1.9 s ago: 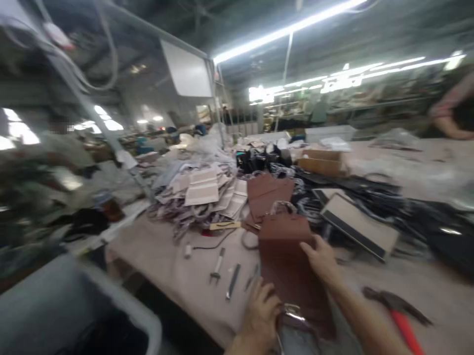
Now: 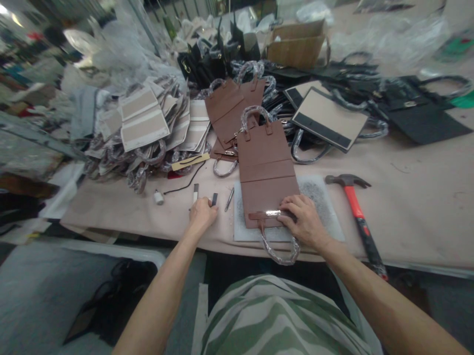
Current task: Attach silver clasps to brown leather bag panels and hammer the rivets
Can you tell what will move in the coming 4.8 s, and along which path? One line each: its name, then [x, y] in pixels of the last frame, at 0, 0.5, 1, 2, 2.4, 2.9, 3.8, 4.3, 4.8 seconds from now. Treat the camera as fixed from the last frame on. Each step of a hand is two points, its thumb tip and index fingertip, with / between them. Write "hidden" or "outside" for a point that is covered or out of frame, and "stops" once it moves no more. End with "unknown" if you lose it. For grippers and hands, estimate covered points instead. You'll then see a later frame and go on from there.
silver two-prong punch: [196, 195] [196, 195] [196, 195] [225, 207] [235, 213] [235, 214] [235, 218] [242, 214] [243, 214]
dark flat metal punch: [214, 201] [224, 201] [208, 201] stops
left hand: [214, 208]/[211, 208] [228, 202]/[220, 198] [209, 199]/[210, 194] [239, 211]/[234, 208] [246, 216]/[244, 212] [247, 216]/[245, 213] [247, 217]/[247, 216] [251, 215]/[252, 212] [251, 215]/[252, 213]

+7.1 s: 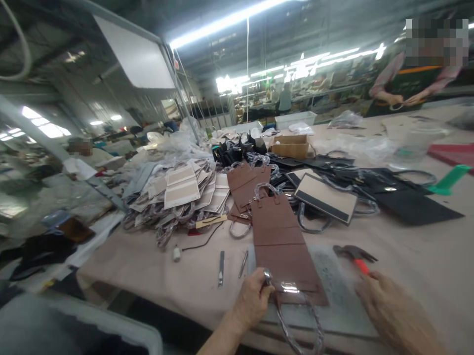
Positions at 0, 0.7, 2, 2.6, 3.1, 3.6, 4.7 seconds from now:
red and black claw hammer: [368, 276] [378, 299] stops
silver two-prong punch: [267, 277] [267, 295] [296, 281] [291, 276] [293, 277] [296, 278] [299, 281]
left hand: [267, 289]/[272, 283] [268, 290]/[271, 287] [308, 286]/[307, 282] [306, 282]/[304, 279] [306, 284]/[305, 280] [307, 284]/[308, 282] [310, 286]/[311, 282]
right hand: [349, 285]/[346, 278] [301, 296]/[297, 283] [329, 304]/[315, 301] [329, 308]/[310, 300] [328, 308]/[311, 301] [328, 306]/[313, 303] [333, 308]/[318, 304]

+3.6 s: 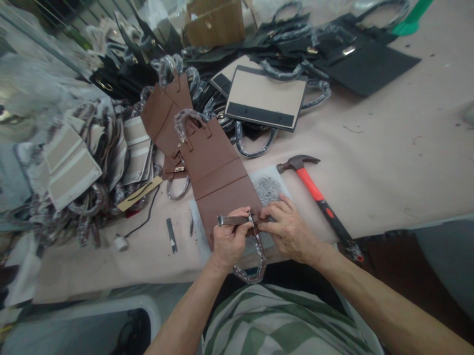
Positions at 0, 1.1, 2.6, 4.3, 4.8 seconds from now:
red and black claw hammer: [320, 198] [320, 198] [320, 198] hidden [351, 223]
silver two-prong punch: [235, 220] [239, 222] [239, 233] hidden [246, 224]
right hand: [271, 227]/[257, 230] [275, 228]/[261, 230] [255, 207]/[257, 204] unknown

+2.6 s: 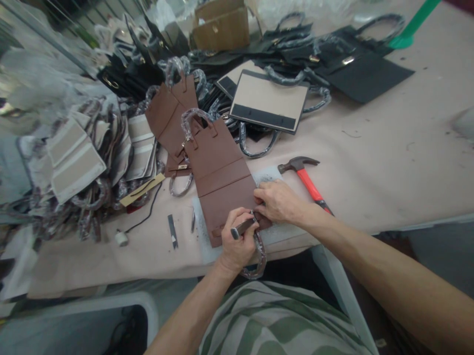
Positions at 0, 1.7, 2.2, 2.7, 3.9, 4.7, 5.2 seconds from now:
red and black claw hammer: [314, 193] hidden [351, 219] hidden [315, 191] stops
silver two-prong punch: [244, 227] hidden [253, 212] [248, 214] [252, 214] [141, 232] [144, 237]

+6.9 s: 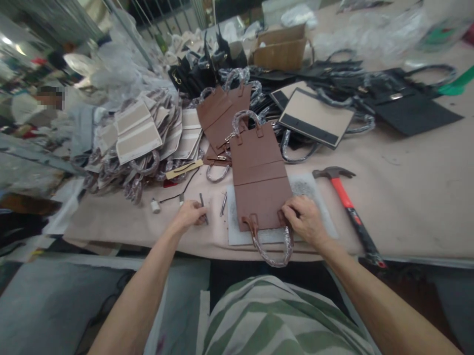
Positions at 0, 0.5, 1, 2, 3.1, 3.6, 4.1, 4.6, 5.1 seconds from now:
red and black claw hammer: [347, 205] [347, 205] [347, 205] [347, 205] [348, 205] [365, 189] [349, 198] [340, 203] [340, 208]
dark flat metal punch: [203, 208] [243, 206] [247, 210] [254, 214] [259, 211] stops
left hand: [209, 208]/[205, 212] [248, 210]/[247, 206] [252, 214]/[252, 210] [259, 217]/[260, 214] [263, 215]/[265, 213] stops
right hand: [284, 206]/[286, 213] [284, 206]/[285, 213] [284, 206]/[285, 213] [284, 206]/[285, 213] [339, 209]/[343, 202] [338, 200]/[342, 213] unknown

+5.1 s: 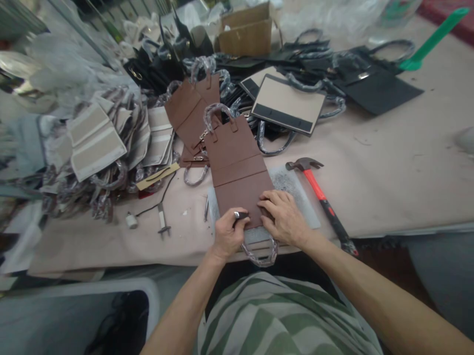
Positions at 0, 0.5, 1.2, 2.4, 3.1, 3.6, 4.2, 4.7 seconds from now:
red and black claw hammer: [320, 195] [320, 195] [320, 195] [320, 195] [320, 196] [351, 182] [307, 232] [316, 192]
dark flat metal punch: [241, 216] [241, 224] [242, 215] [247, 214] [249, 213] [250, 209] [251, 212] [249, 208]
left hand: [245, 216]/[247, 215] [245, 220]/[247, 217] [247, 215]/[249, 213] [250, 215]/[252, 213] [253, 214]/[254, 214] [252, 214]/[254, 214] [252, 215]/[254, 215] [251, 215]/[256, 208]
right hand: [263, 216]/[257, 207] [263, 215]/[258, 207] [263, 215]/[258, 207] [263, 215]/[258, 207] [314, 201]/[317, 197] [328, 199]/[328, 209] [317, 235]/[331, 243] [313, 195]/[314, 195]

